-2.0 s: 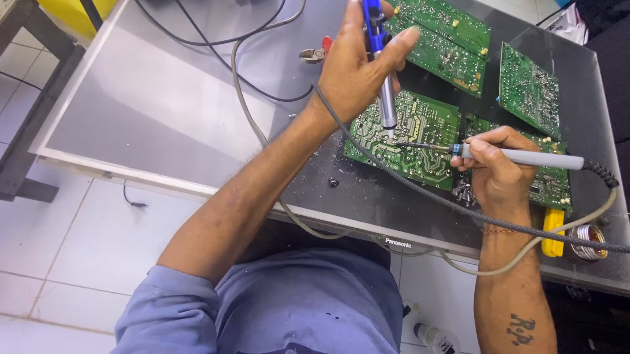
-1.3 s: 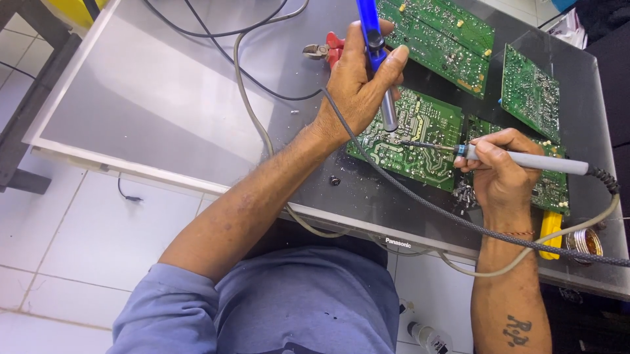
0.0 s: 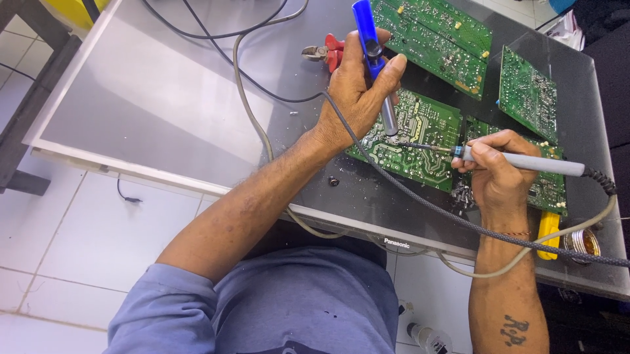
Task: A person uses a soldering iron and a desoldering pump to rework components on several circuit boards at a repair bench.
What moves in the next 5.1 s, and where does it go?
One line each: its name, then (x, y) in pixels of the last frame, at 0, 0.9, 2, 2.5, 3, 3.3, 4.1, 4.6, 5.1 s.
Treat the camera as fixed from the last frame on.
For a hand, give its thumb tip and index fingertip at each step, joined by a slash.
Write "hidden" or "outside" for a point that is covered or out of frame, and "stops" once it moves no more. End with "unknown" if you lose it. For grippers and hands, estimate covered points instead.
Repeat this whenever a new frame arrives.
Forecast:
blue and silver desoldering pump: (377, 69) (381, 73) (377, 73) (378, 75) (363, 62) (369, 68) stops
grey-handled soldering iron: (503, 158) (504, 158) (503, 158) (503, 157) (504, 157) (506, 159) (502, 166) (472, 206) (466, 216)
left hand: (399, 61)/(390, 42) (403, 66)/(392, 48) (397, 65)/(387, 55) (398, 66)/(385, 58) (381, 46)/(370, 35) (388, 57)/(378, 49) (396, 66)/(383, 62) stops
right hand: (476, 148)/(471, 145) (476, 146)/(471, 145) (475, 148)/(470, 145) (475, 146)/(469, 145) (476, 147)/(472, 146) (480, 148)/(475, 145) (472, 151)/(469, 151) (447, 181)/(456, 177) (442, 188)/(451, 185)

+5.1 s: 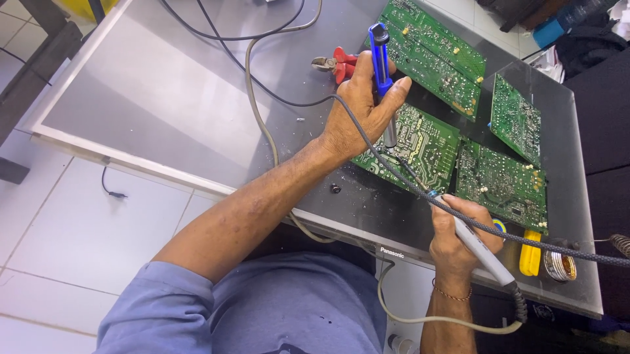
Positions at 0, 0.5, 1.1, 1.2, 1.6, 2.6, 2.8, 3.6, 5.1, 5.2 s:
grey-handled soldering iron: (462, 228) (461, 228) (461, 228) (467, 230) (462, 232) (474, 228) stops
right hand: (440, 201)/(448, 199) (441, 201)/(447, 198) (441, 204)/(447, 198) (450, 207)/(453, 200) (445, 209)/(448, 206) (457, 207)/(459, 202) stops

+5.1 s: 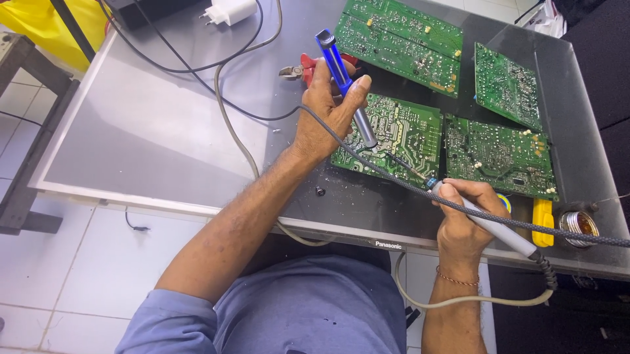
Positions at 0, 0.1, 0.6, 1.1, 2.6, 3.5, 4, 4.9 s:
blue and silver desoldering pump: (348, 89) (347, 90) (350, 92) (350, 92) (353, 92) (354, 90) (355, 89) (360, 85)
left hand: (364, 79)/(353, 74) (365, 79)/(352, 76) (367, 81)/(355, 77) (367, 83)/(355, 78) (372, 87)/(356, 87) (374, 88)/(357, 88) (374, 90)/(354, 99) (382, 106)/(362, 108)

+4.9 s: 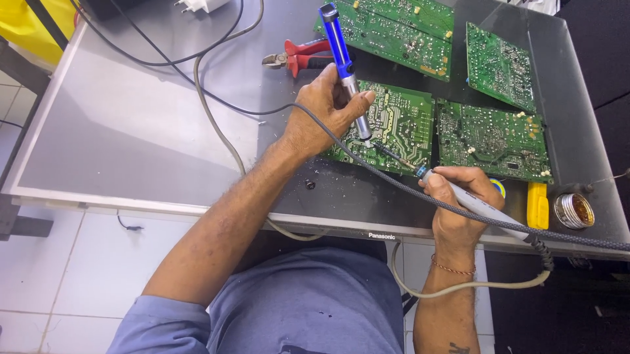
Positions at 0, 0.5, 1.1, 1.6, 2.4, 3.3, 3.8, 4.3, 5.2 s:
blue and silver desoldering pump: (346, 72) (347, 73) (347, 72) (349, 73) (344, 76) (333, 64) (337, 32) (429, 88) (322, 59)
grey-handled soldering iron: (458, 194) (460, 194) (460, 194) (461, 193) (461, 192) (460, 191) (465, 189) (550, 222) (481, 149)
left hand: (371, 93)/(350, 96) (371, 92)/(350, 97) (372, 92)/(349, 98) (372, 96)/(352, 93) (365, 104)/(349, 102) (359, 88)/(353, 84) (363, 35)/(353, 40) (448, 85)/(439, 74) (333, 41)/(330, 56)
right hand: (433, 175)/(439, 170) (437, 174)/(439, 171) (438, 174)/(441, 171) (437, 173)/(441, 171) (436, 171)/(441, 168) (438, 171)/(442, 168) (445, 170)/(444, 170) (567, 220)/(559, 227) (457, 132)/(456, 138)

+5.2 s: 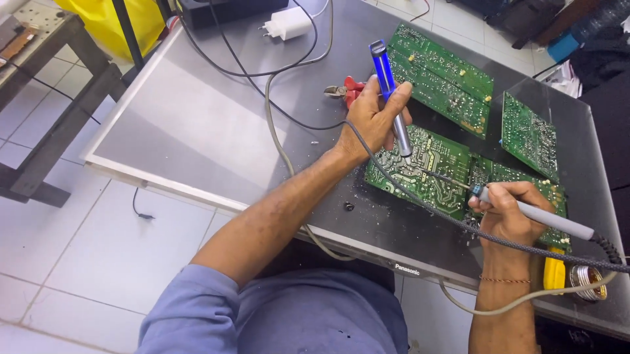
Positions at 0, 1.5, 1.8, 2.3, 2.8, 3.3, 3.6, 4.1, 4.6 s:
blue and silver desoldering pump: (391, 99) (395, 108) (397, 108) (395, 109) (396, 108) (395, 89) (406, 85) (399, 86) (396, 100)
grey-handled soldering iron: (516, 206) (501, 208) (503, 204) stops
left hand: (407, 87)/(397, 98) (414, 99)/(404, 106) (414, 100)/(404, 106) (414, 100)/(404, 105) (415, 99)/(403, 105) (410, 68)/(411, 74) (405, 34)/(417, 88) (419, 56)/(412, 72) (412, 85)/(404, 90)
right hand: (494, 186)/(493, 191) (475, 194)/(477, 193) (479, 188)/(478, 192) (480, 187)/(479, 191) stops

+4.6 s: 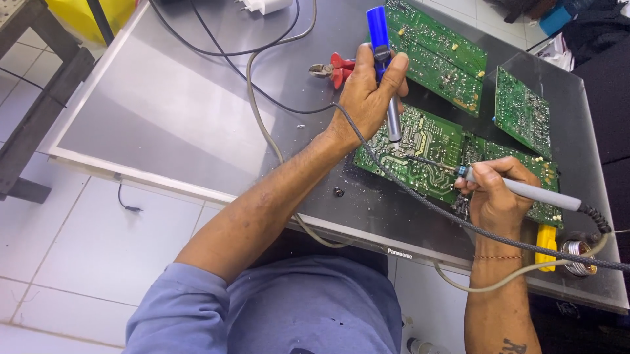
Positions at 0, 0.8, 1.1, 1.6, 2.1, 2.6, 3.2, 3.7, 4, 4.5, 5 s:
blue and silver desoldering pump: (385, 76) (391, 82) (392, 83) (391, 82) (391, 83) (391, 84) (392, 85) (393, 85) (393, 86) (380, 76) (386, 82)
left hand: (402, 59)/(393, 65) (409, 73)/(398, 75) (410, 76)/(399, 77) (410, 76)/(398, 77) (410, 76)/(398, 77) (411, 77)/(398, 79) (412, 77)/(397, 80) (414, 79)/(401, 79) (415, 81)/(402, 80) (399, 64)/(388, 68) (404, 72)/(393, 76)

